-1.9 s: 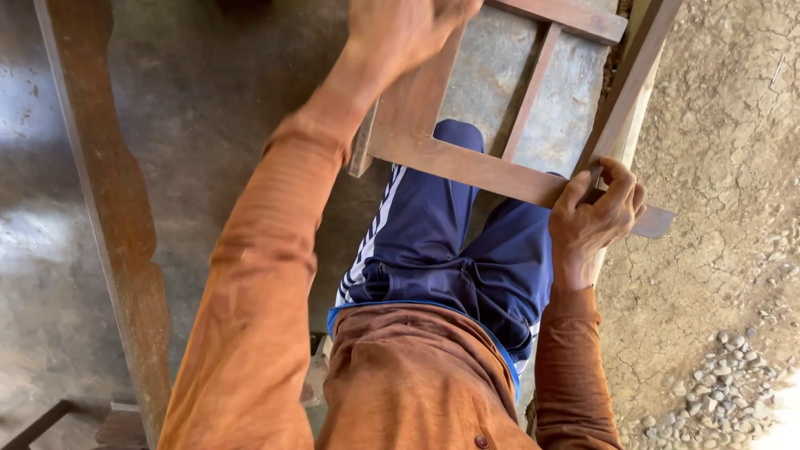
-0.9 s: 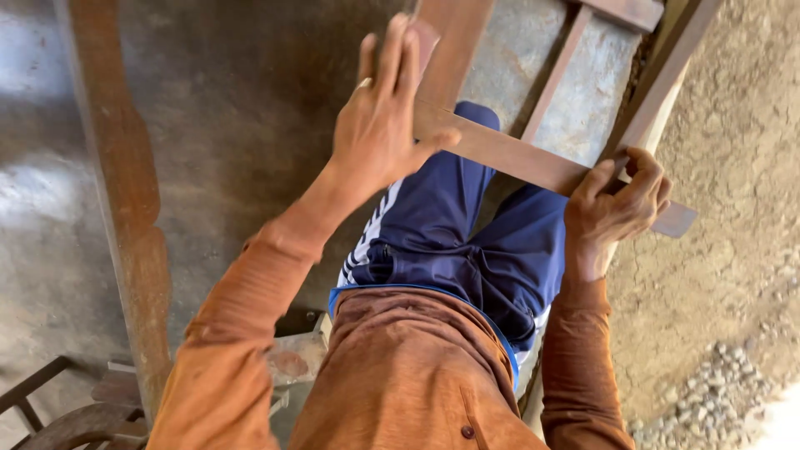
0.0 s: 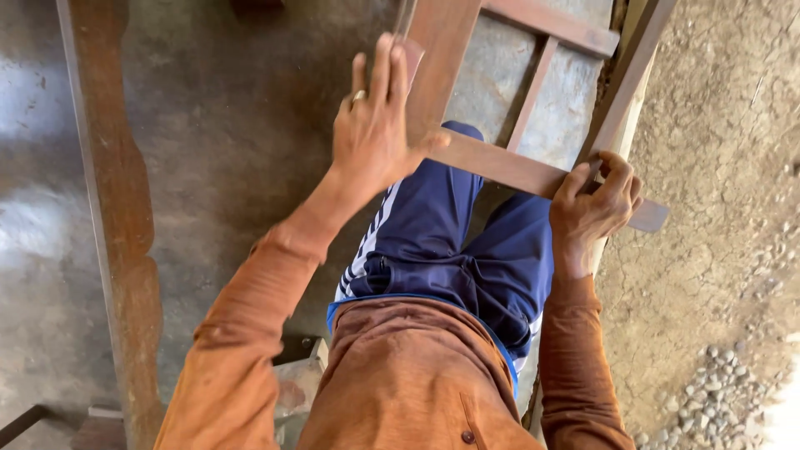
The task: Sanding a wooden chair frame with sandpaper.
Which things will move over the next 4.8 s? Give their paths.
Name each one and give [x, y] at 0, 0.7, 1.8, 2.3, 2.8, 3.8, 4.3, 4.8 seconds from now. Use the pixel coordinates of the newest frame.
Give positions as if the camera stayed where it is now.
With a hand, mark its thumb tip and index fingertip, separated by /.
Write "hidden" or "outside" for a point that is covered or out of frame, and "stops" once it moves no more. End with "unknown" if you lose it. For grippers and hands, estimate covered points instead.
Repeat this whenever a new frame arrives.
wooden chair: [442, 37] [453, 23] [433, 57] [434, 45] [432, 51] [438, 35] [445, 29] [435, 50]
reddish-brown sandpaper: [402, 65] hidden hidden hidden hidden [410, 9] outside [381, 77]
left hand: [450, 130]/[394, 49] [467, 55]/outside unknown

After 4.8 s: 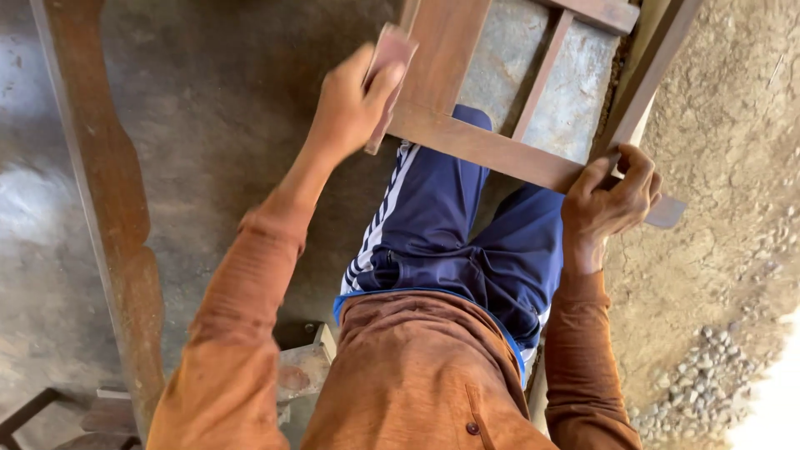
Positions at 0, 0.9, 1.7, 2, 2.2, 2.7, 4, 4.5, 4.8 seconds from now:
wooden chair: [448, 37] [449, 30] [443, 45] [440, 42] [443, 30] [441, 40] [442, 45] [428, 70] [431, 56]
reddish-brown sandpaper: [390, 72] [372, 124] [373, 108] [373, 101] [370, 119] [375, 102] [386, 94] [364, 140] [361, 143]
left hand: [398, 71]/[386, 87] [380, 117]/[368, 133] [380, 109]/[362, 121] [379, 105]/[362, 119] [381, 121]/[362, 140] [384, 110]/[365, 124] [394, 94]/[367, 103] [376, 137]/[360, 154] [372, 143]/[358, 159]

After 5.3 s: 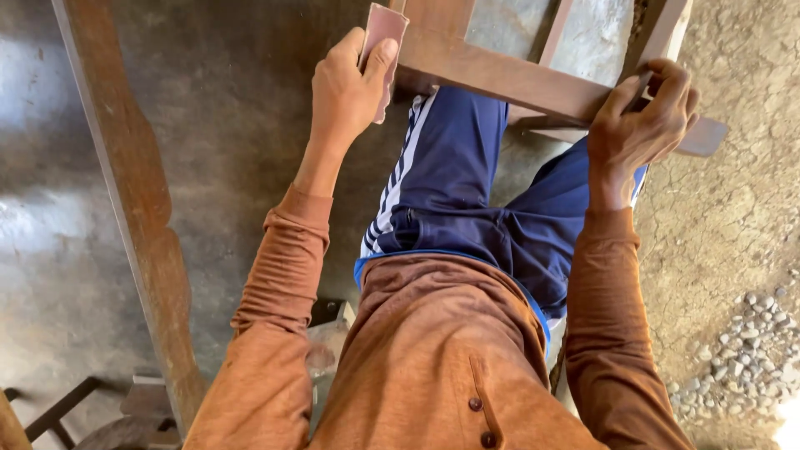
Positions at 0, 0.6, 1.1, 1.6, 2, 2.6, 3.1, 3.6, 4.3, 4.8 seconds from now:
wooden chair: [440, 13] [439, 0] [437, 17] outside outside outside outside outside outside outside
reddish-brown sandpaper: [382, 50] [372, 78] [388, 25] [398, 2] outside outside outside outside outside outside
left hand: [388, 52]/[369, 81] [383, 67]/[361, 95] [391, 33]/[365, 57] outside outside outside outside outside outside outside
right hand: [642, 79]/[643, 70] [637, 84]/[640, 75] [641, 81]/[644, 70] [641, 79]/[646, 69] [638, 81]/[641, 68] [640, 75]/[646, 59] [638, 76]/[649, 57] [639, 69]/[650, 50] [627, 83]/[653, 63] [629, 79]/[653, 58]

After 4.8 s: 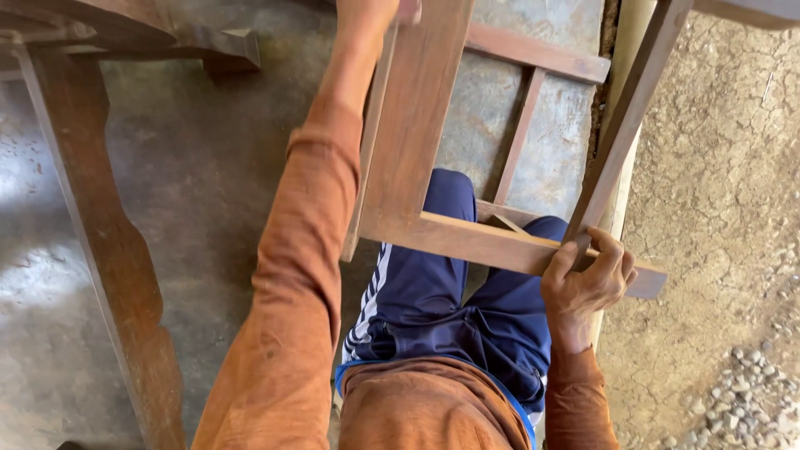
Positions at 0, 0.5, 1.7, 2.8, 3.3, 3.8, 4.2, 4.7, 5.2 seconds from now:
wooden chair: [412, 106] [415, 105] [414, 99] [411, 104] [412, 105] [413, 92] [417, 86] [418, 79] [423, 83]
reddish-brown sandpaper: [408, 10] [388, 38] outside [405, 14] outside outside outside outside outside
left hand: outside/[394, 15] outside/[394, 16] outside outside/[393, 5] outside outside outside outside outside

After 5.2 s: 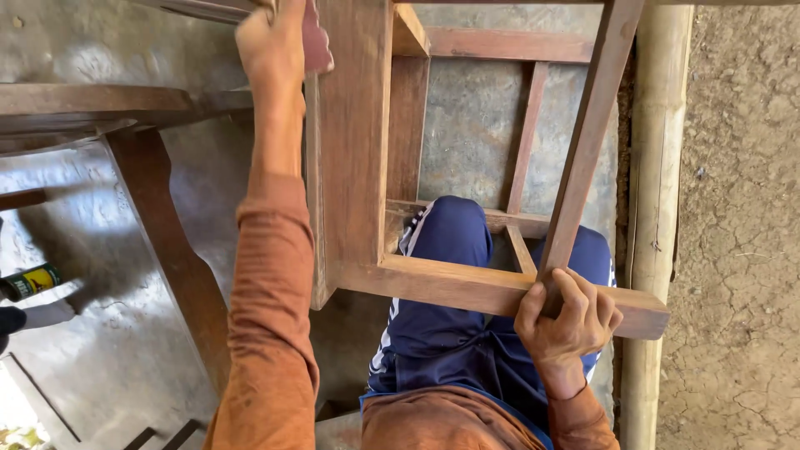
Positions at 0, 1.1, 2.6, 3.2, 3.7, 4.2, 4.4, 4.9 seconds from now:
wooden chair: [355, 130] [359, 139] [353, 146] [358, 144] [360, 146] [365, 143] [373, 158] [369, 157]
reddish-brown sandpaper: [314, 32] [311, 11] [296, 73] [312, 48] [309, 62] [304, 86] [302, 9] [300, 2]
left hand: outside/[303, 21] outside/[305, 13] [296, 42]/[291, 80] [294, 12]/[303, 45] [295, 23]/[306, 54] [303, 53]/[304, 88] outside/[304, 22] outside/[297, 25]
right hand: [543, 278]/[557, 269] [544, 282]/[555, 272] [543, 283]/[554, 273] [546, 284]/[551, 275] [543, 285]/[551, 276] [549, 285]/[559, 279] [553, 290]/[568, 281] [556, 295]/[571, 286]

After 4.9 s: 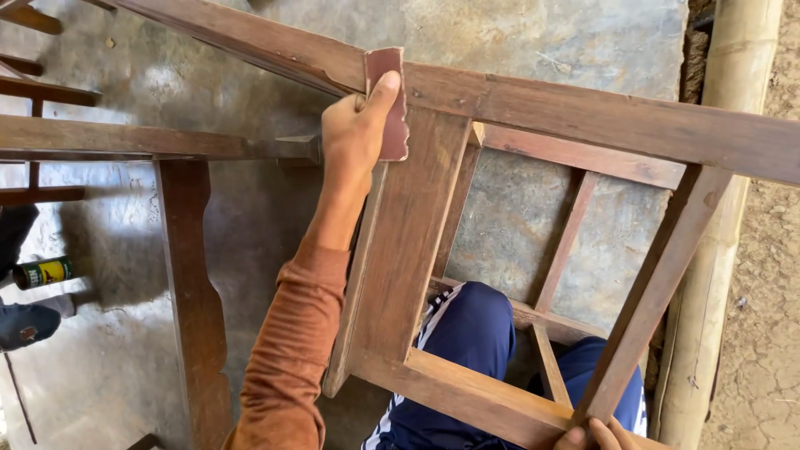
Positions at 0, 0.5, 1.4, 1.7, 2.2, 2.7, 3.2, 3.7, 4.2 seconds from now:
wooden chair: [410, 235] [411, 230] [389, 282] [389, 282] [376, 243] [398, 245] [404, 229] [393, 236] [395, 258]
reddish-brown sandpaper: [388, 105] [384, 153] [420, 442] [385, 434] [353, 376] [328, 332] [334, 249] [342, 207] [366, 148]
left hand: [390, 87]/[379, 124] [390, 137]/[377, 171] [413, 427]/[404, 445] outside/[391, 443] [347, 388]/[313, 349] [333, 367]/[333, 333] [341, 372]/[324, 334] stops
right hand: [587, 427]/[604, 420] [584, 423]/[596, 421] outside/[499, 434] outside/[397, 438] [349, 315]/[325, 271] [314, 357]/[321, 308] [323, 252]/[341, 202] [331, 221]/[348, 175] [353, 159]/[367, 104]

